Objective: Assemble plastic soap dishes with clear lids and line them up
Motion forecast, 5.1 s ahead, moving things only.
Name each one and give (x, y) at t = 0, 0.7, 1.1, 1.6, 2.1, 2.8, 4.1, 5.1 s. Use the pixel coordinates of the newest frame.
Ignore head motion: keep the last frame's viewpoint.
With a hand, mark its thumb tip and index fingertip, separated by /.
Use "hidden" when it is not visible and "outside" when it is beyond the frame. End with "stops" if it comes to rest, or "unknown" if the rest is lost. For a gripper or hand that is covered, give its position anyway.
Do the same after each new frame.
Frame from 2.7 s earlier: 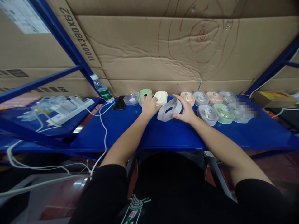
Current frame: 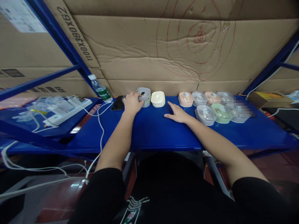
gray slotted soap dish body: (205, 116) (205, 116) (205, 116) (205, 116) (205, 116) (188, 115) (174, 117) (173, 118)
clear plastic lid: (206, 112) (206, 112) (206, 112) (206, 112) (198, 111) (187, 111) (162, 86) (129, 98)
left hand: (143, 101)/(141, 97) (144, 100)/(142, 98) (145, 101)/(140, 95) (133, 89)/(131, 91) (146, 92)/(143, 90) (163, 107)/(161, 101) (154, 97)/(154, 95) (131, 100)/(125, 100)
right hand: (163, 116)/(166, 101) (164, 116)/(166, 102) (161, 114)/(165, 98) (159, 112)/(161, 99) (177, 104)/(181, 94) (181, 119)/(178, 103) (175, 91)/(185, 78) (165, 119)/(165, 104)

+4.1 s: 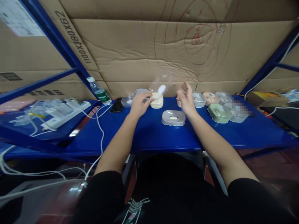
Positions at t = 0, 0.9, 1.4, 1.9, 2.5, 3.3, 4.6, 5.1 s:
gray slotted soap dish body: (173, 118) (173, 119) (172, 118) (172, 104) (175, 98) (175, 99) (177, 97) (171, 91)
clear plastic lid: (161, 87) (128, 99) (129, 96) (128, 99) stops
cream soap dish tray: hidden hidden hidden hidden (171, 97) (158, 96) stops
left hand: (153, 98)/(153, 97) (131, 102)/(125, 102) (135, 92)/(132, 88) (168, 117)/(163, 96) (166, 110)/(164, 105) (159, 104)/(155, 103) (166, 114)/(167, 110) (167, 112)/(166, 100)
right hand: (174, 92)/(184, 79) (165, 120)/(164, 105) (167, 125)/(163, 109) (167, 101)/(174, 87) (175, 95)/(177, 85) (176, 93)/(178, 89) (179, 90)/(180, 86) unknown

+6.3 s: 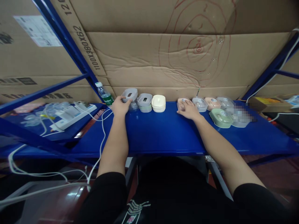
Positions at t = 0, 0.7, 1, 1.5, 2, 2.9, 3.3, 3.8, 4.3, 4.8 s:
gray slotted soap dish body: (129, 95) (140, 92) (144, 97) stops
pink slotted soap dish body: (183, 105) (181, 105) (181, 105) (181, 105) (181, 105) (176, 110) (176, 110) (174, 109) stops
clear plastic lid: (184, 102) (182, 103) (181, 103) (182, 103) (182, 103) (183, 95) (175, 103) (123, 87) (131, 102) (132, 102)
left hand: (131, 100)/(125, 99) (140, 99)/(134, 96) (145, 102)/(138, 96) (146, 103)/(141, 96) (147, 102)/(140, 95) (166, 113)/(171, 106) (165, 110)/(165, 108) (125, 96)/(125, 95) (130, 102)/(129, 101) (134, 103)/(128, 100)
right hand: (177, 111)/(181, 102) (176, 112)/(180, 102) (176, 112)/(179, 103) (178, 112)/(181, 102) (178, 109)/(180, 102) (191, 93)/(187, 95) (183, 94)/(181, 100) (175, 121)/(173, 112) (177, 115)/(174, 113) (175, 115)/(177, 113)

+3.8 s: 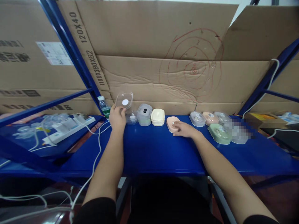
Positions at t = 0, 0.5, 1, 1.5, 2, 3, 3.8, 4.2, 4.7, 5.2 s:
pink slotted soap dish body: (173, 124) (173, 123) (174, 123) (174, 114) (169, 113) (165, 123) (163, 120) (168, 110) (170, 111) (144, 104)
clear plastic lid: (125, 101) (131, 116) stops
cream soap dish tray: hidden hidden hidden hidden (168, 120) (172, 121) (171, 118) (170, 118) (169, 120) (175, 109)
left hand: (126, 110)/(125, 109) (130, 116)/(129, 115) (133, 117)/(128, 113) (153, 118)/(151, 110) (162, 127)/(163, 113) (167, 131)/(166, 113) (165, 129)/(163, 113) (165, 127)/(163, 112) (163, 126)/(162, 113) (147, 115)/(135, 103)
right hand: (174, 136)/(172, 126) (176, 130)/(173, 127) (173, 130)/(176, 127) (176, 116)/(177, 119) (174, 117)/(173, 120) (180, 116)/(177, 118) (182, 113)/(180, 113) (181, 114)/(180, 115) (180, 117)/(182, 117) (182, 117)/(184, 110)

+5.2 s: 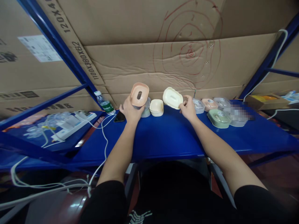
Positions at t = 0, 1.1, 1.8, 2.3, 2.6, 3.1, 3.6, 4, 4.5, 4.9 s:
pink slotted soap dish body: (140, 95) (144, 100) stops
cream soap dish tray: (173, 98) (164, 101) (157, 104) stops
left hand: (145, 106)/(132, 95) (149, 106)/(139, 97) (149, 106)/(138, 97) (149, 107)/(140, 97) (148, 106)/(139, 98) (147, 106)/(137, 97) stops
right hand: (180, 105)/(182, 98) (172, 108)/(172, 106) (162, 104)/(164, 100) (159, 110)/(157, 106) (160, 111)/(158, 108) (159, 113)/(158, 108) (158, 113)/(158, 106) (158, 113)/(158, 106) (157, 114)/(159, 105) (170, 101)/(171, 93)

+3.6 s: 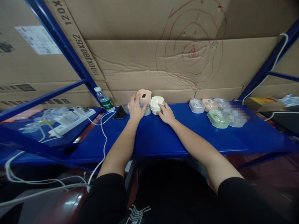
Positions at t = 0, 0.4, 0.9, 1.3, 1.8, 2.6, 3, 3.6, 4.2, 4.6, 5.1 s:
green slotted soap dish body: (218, 119) (218, 119) (218, 119) (218, 119) (211, 119) (168, 121) stops
clear plastic lid: (219, 116) (219, 116) (219, 116) (219, 116) (198, 116) (168, 117) (170, 117) (172, 109) (174, 110) (163, 97) (126, 98)
right hand: (158, 112)/(159, 104) (158, 112)/(159, 105) (158, 112)/(160, 103) (172, 100)/(173, 92) (196, 109)/(202, 105) (174, 126)/(169, 115) (172, 129)/(167, 113) (174, 107)/(177, 108) (179, 101)/(182, 106) (181, 100)/(179, 105) (171, 119)/(170, 112)

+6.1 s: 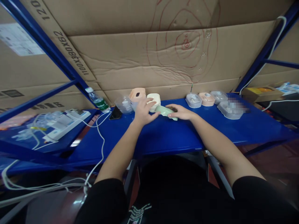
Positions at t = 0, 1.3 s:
green slotted soap dish body: (166, 112) (176, 100)
right hand: (167, 116)/(164, 108) (178, 94)/(171, 101)

